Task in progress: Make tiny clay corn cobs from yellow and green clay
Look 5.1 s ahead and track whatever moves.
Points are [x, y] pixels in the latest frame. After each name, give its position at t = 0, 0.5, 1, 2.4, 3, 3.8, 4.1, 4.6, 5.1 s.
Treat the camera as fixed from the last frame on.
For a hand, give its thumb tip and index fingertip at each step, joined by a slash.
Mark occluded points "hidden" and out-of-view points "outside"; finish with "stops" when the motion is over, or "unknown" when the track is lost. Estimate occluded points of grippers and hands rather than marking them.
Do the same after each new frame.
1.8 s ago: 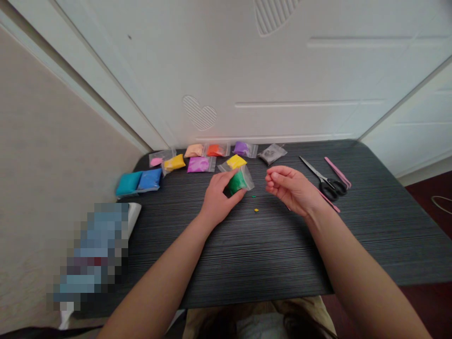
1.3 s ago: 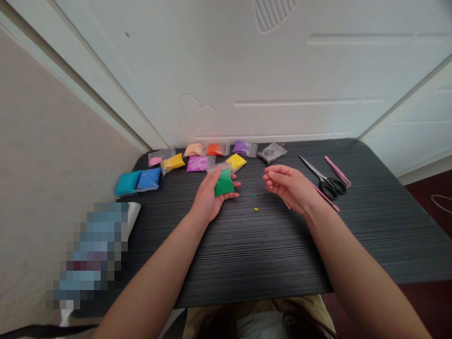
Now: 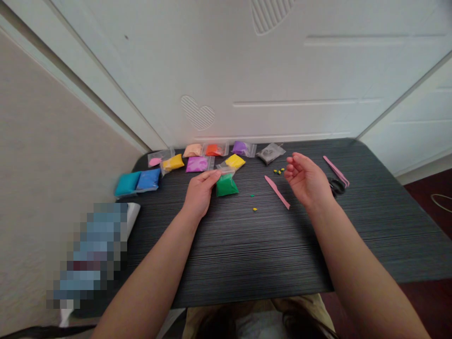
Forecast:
bag of green clay: [226, 185] [225, 177] [210, 165] [209, 174] [212, 172] [212, 170] [207, 171] stops
left hand: [221, 174]/[224, 172] [213, 169]/[217, 172] [201, 168]/[201, 165] [196, 165]/[199, 162] [199, 168]/[193, 157] [201, 170]/[195, 162] [194, 167]/[193, 164] stops
right hand: [295, 157]/[296, 156] [309, 149]/[311, 149] [324, 149]/[326, 148] [311, 149]/[311, 156] [261, 181]/[265, 181] [258, 187]/[252, 186] [255, 190]/[258, 191] [259, 185]/[257, 186] [262, 184]/[254, 180]

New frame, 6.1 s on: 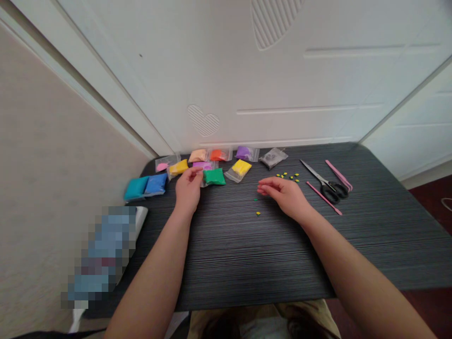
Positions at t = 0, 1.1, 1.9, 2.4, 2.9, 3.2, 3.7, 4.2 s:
right hand: [263, 187]/[258, 184] [264, 185]/[266, 192] [263, 187]/[263, 187] [264, 187]/[261, 185] [264, 187]/[262, 186] [263, 187]/[265, 188] stops

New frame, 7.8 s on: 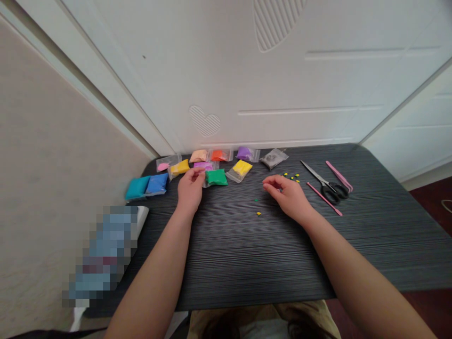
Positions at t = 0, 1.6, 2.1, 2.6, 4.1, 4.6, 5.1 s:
right hand: [265, 186]/[263, 186] [275, 220]/[266, 208] [274, 219]/[264, 208] [274, 219]/[264, 209] [276, 222]/[268, 210] [278, 217]/[271, 205] [279, 216]/[271, 207]

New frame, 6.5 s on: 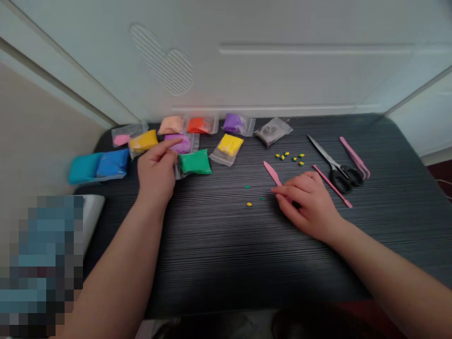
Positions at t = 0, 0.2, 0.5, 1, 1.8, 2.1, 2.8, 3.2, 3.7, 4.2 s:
right hand: [279, 200]/[272, 195] [283, 196]/[275, 192] [289, 194]/[281, 191] [285, 195]/[284, 186] [288, 189]/[281, 188] [287, 190]/[279, 188] [276, 206]/[264, 199] [275, 207]/[263, 199] stops

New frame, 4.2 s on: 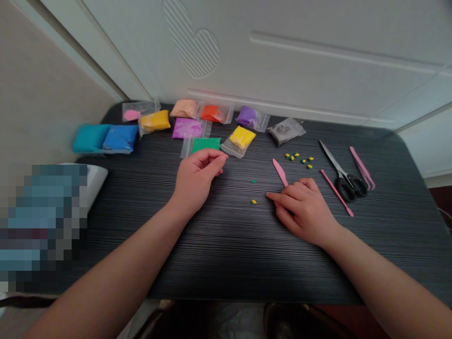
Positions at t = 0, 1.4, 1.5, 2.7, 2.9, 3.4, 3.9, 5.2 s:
tiny green clay piece: [266, 195] [263, 191] [262, 190] [261, 192] [264, 187] stops
right hand: [277, 206]/[267, 198] [267, 192]/[268, 193] [268, 190]/[268, 192] [274, 205]/[262, 194] [275, 203]/[264, 191] [276, 202]/[266, 189] stops

